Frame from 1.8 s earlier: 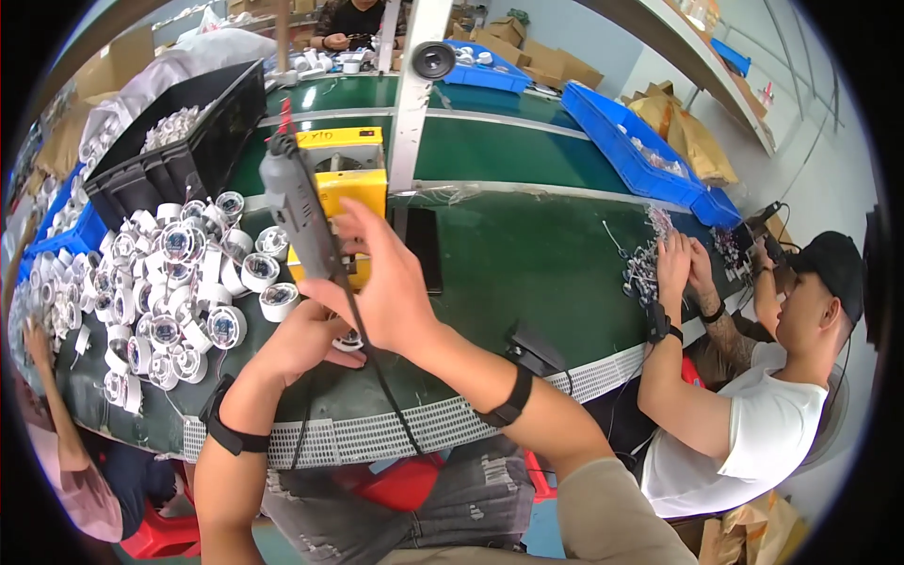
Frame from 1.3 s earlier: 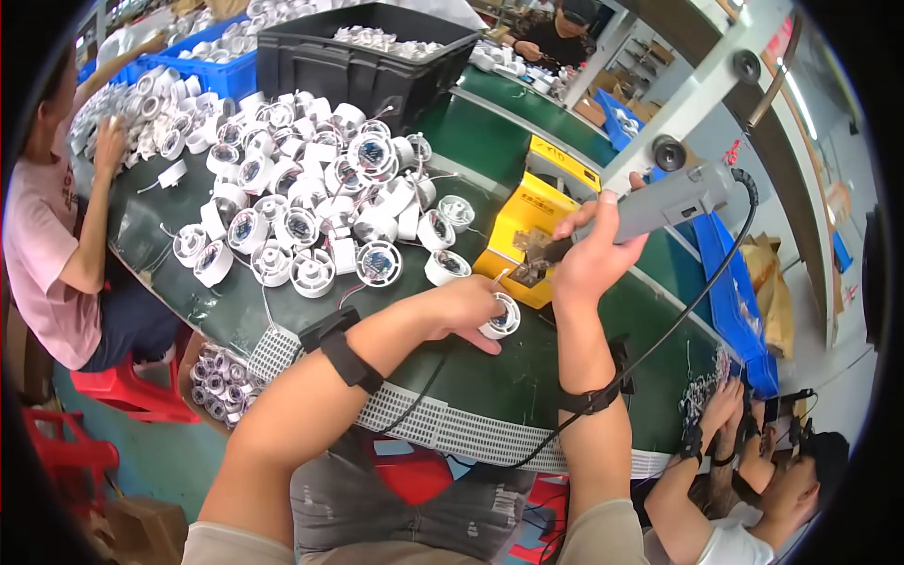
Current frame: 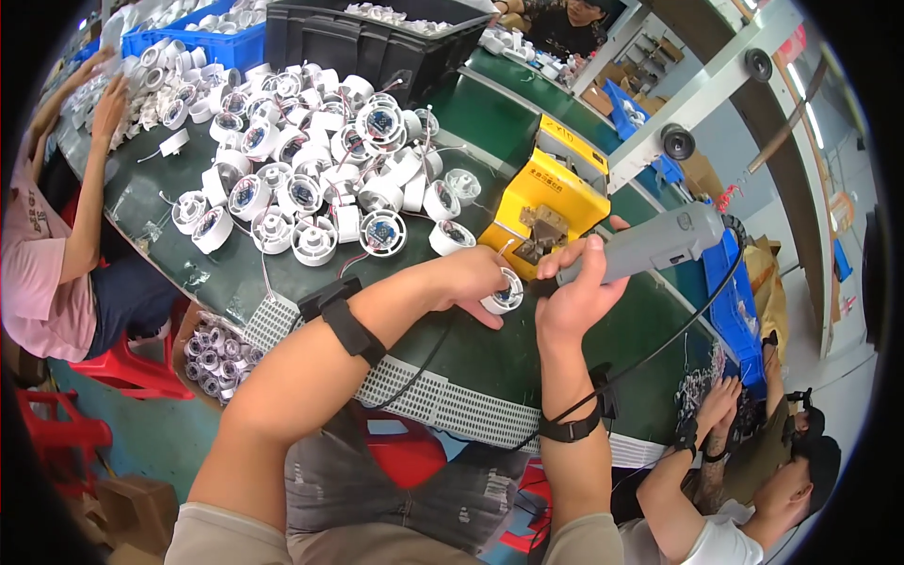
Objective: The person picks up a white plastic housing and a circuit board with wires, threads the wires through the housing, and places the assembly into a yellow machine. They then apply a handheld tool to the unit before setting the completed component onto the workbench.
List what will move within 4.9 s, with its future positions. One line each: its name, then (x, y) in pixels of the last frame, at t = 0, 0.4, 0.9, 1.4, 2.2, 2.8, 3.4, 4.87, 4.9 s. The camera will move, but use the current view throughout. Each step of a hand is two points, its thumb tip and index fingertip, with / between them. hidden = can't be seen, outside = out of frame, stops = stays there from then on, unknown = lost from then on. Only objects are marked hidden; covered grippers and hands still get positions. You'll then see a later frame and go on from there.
grey electric screwdriver: (643, 247) (625, 240) (618, 234) (612, 260) (655, 231) (623, 208) (614, 189) (580, 196) (578, 196)
round white housing with wires: (501, 290) (498, 290) (499, 290) (483, 294) hidden hidden hidden hidden hidden
left hand: (507, 283)/(514, 285) (507, 282)/(512, 285) (503, 283)/(508, 283) (496, 293)/(497, 289) (501, 315)/(516, 302) (494, 313)/(502, 306) (477, 303)/(488, 298) (510, 110)/(518, 100) (500, 116)/(507, 106)
right hand: (596, 236)/(609, 214) (582, 232)/(596, 208) (566, 232)/(584, 207) (556, 256)/(583, 229) (608, 232)/(634, 233) (583, 224)/(611, 218) (576, 214)/(611, 210) (549, 226)/(586, 213) (548, 225)/(585, 211)

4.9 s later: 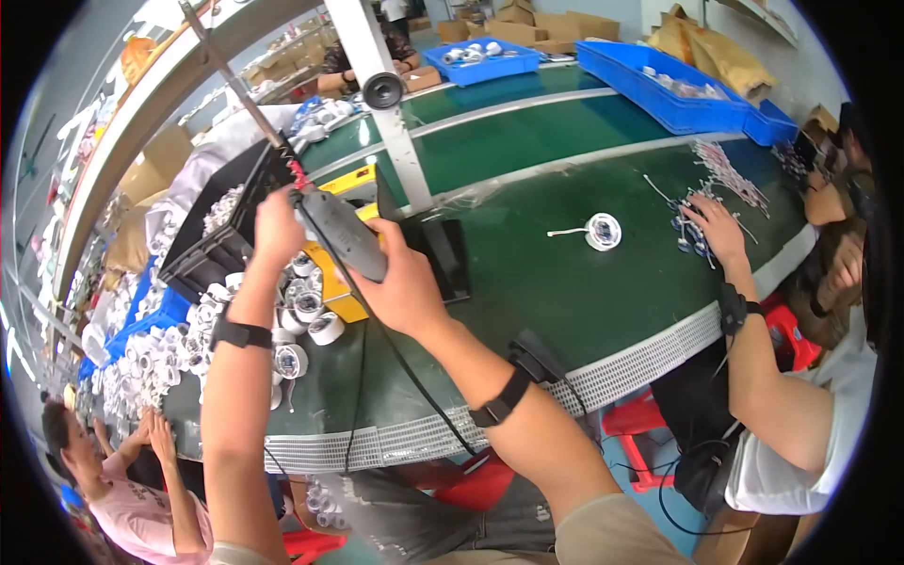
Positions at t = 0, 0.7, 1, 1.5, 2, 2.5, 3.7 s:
grey electric screwdriver: (342, 234) (321, 262) (321, 262) (321, 262) (321, 262) (321, 262) (298, 274)
round white housing with wires: (603, 232) (603, 232) (575, 235) (400, 359) (403, 357) (399, 354) (388, 364)
left hand: (310, 213)/(308, 201) (343, 303)/(329, 278) (366, 335)/(365, 325) (421, 358)/(431, 325) (419, 355)/(431, 333) (407, 352)/(416, 335) (396, 350)/(402, 338)
right hand: (350, 271)/(378, 225) (520, 217)/(547, 176) (566, 257)/(577, 206) (421, 384)/(400, 335) (437, 321)/(443, 319) (419, 333)/(432, 330) (324, 314)/(339, 251)

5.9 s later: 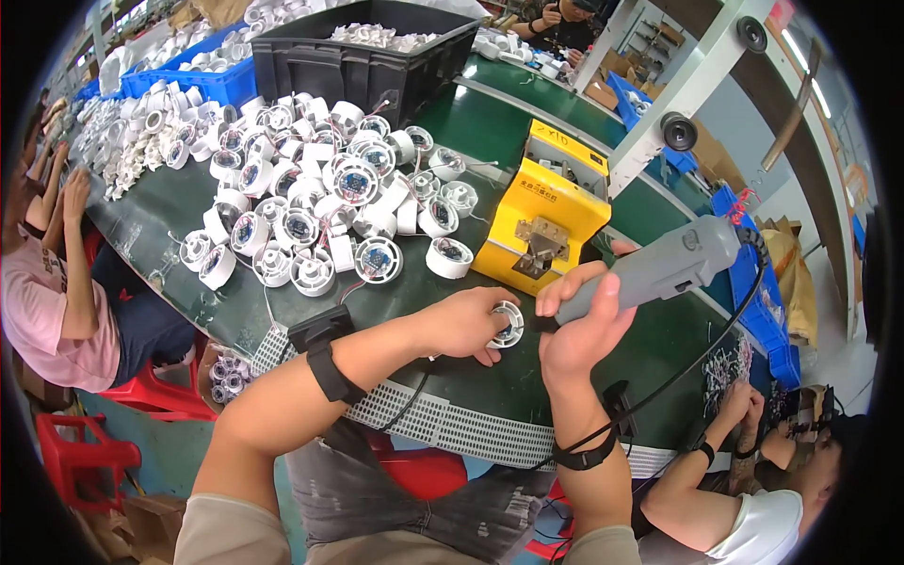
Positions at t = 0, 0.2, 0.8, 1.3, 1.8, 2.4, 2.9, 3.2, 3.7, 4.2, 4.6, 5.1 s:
grey electric screwdriver: (646, 274) (638, 279) (633, 277) (625, 271) (611, 243) (584, 221) (585, 229) (566, 230) (574, 217) stops
round white housing with wires: (504, 323) (501, 326) (499, 324) (497, 323) (424, 201) hidden hidden hidden hidden hidden hidden hidden
round white housing with wires: hidden hidden hidden hidden hidden hidden hidden (663, 325) (613, 320) (558, 335) (531, 307) (556, 336)
left hand: (510, 320)/(516, 311) (509, 322)/(515, 313) (509, 315)/(515, 315) (507, 312)/(512, 310) (431, 207)/(427, 176) (424, 268)/(409, 203) (432, 245)/(424, 212) (423, 233)/(413, 203) (487, 321)/(481, 314) (561, 360)/(570, 285) (526, 307)/(534, 272) (532, 339)/(558, 302)
right hand: (615, 272)/(615, 242) (605, 279)/(605, 247) (592, 281)/(596, 248) (582, 278)/(585, 244) (550, 261)/(572, 241) (529, 249)/(562, 224) (524, 249)/(555, 225) (530, 251)/(560, 222) (592, 312)/(605, 298) (569, 299)/(579, 293) (532, 347)/(570, 314) (559, 351)/(567, 329)

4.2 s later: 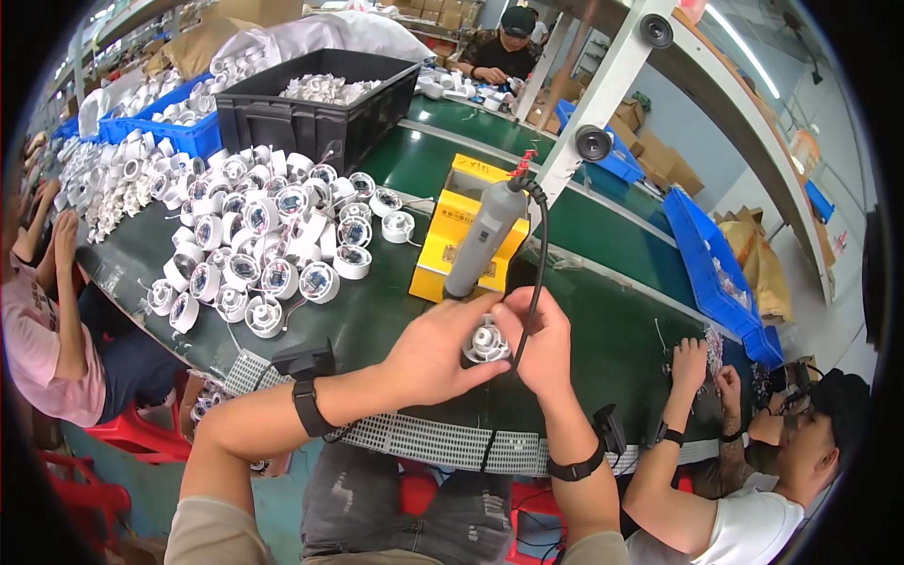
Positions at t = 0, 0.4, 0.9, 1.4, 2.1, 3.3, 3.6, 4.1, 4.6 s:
grey electric screwdriver: (484, 237) (484, 237) (484, 237) (484, 237) (478, 237) (543, 215) (547, 261) (533, 263) (523, 274)
round white housing with wires: (486, 340) (455, 316) (476, 338) (471, 336) (462, 353) (453, 332) stops
left hand: (497, 365)/(496, 296) (453, 318)/(460, 288) (458, 344)/(481, 310) (464, 339)/(484, 288) (466, 346)/(473, 341) (456, 324)/(465, 325) stops
right hand: (500, 309)/(509, 303) (470, 356)/(499, 322) (488, 354)/(493, 334) (472, 350)/(493, 324) (457, 267)/(486, 223) (530, 211)/(531, 198) (535, 257)/(530, 237) (519, 264)/(516, 242) (514, 280)/(507, 252)

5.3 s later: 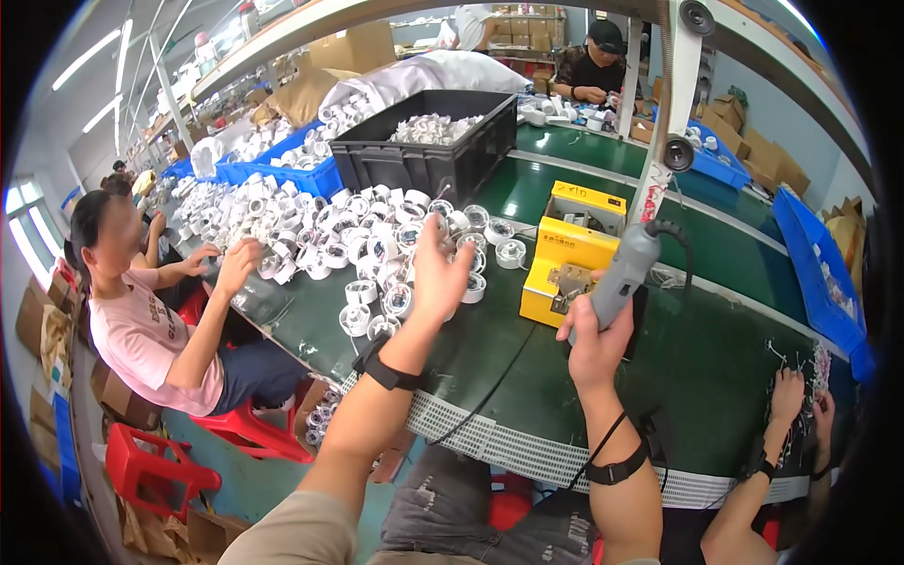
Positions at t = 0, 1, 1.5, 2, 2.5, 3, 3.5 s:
grey electric screwdriver: (621, 278) (573, 269) (558, 269) (557, 273) (561, 279) (581, 283) (583, 286)
left hand: (470, 243)/(433, 217) (517, 298)/(520, 278) (515, 307)/(523, 283) (529, 319)/(533, 308) (531, 325)/(537, 313) (540, 328)/(554, 307) (540, 329)/(550, 311)
right hand: (582, 295)/(595, 270) (537, 303)/(561, 275) (533, 301)/(555, 277) (528, 307)/(554, 285) (529, 311)/(559, 288) (545, 313)/(564, 289) (541, 315)/(571, 289)

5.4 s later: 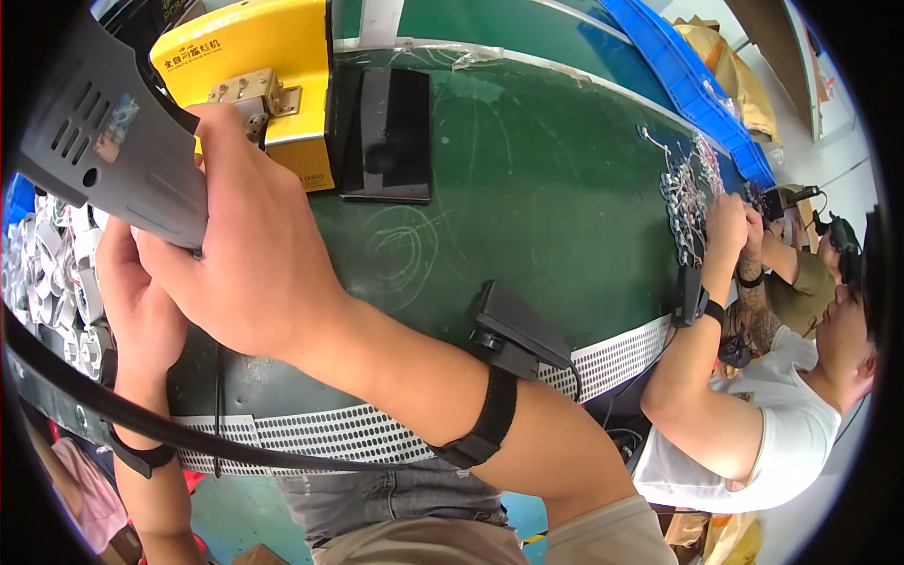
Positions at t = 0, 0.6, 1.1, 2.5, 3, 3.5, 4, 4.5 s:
grey electric screwdriver: (113, 141) (113, 114) (138, 120) (108, 90) (101, 109) hidden hidden hidden
round white housing with wires: hidden (748, 239) (748, 239) (748, 239) (748, 239) (748, 239) (535, 84) (213, 297)
left hand: (178, 229)/(173, 182) (179, 214)/(183, 178) (183, 200)/(186, 165) (191, 208)/(205, 183) (186, 204)/(200, 180) (186, 202)/(191, 187) (206, 235)/(200, 223) (201, 314)/(230, 202)
right hand: (159, 232)/(189, 133) (157, 218)/(191, 177) (179, 200)/(190, 183) (166, 208)/(211, 100) (162, 230)/(203, 102) (265, 29)/(303, 35) (507, 91)/(553, 76) (251, 336)/(197, 206)

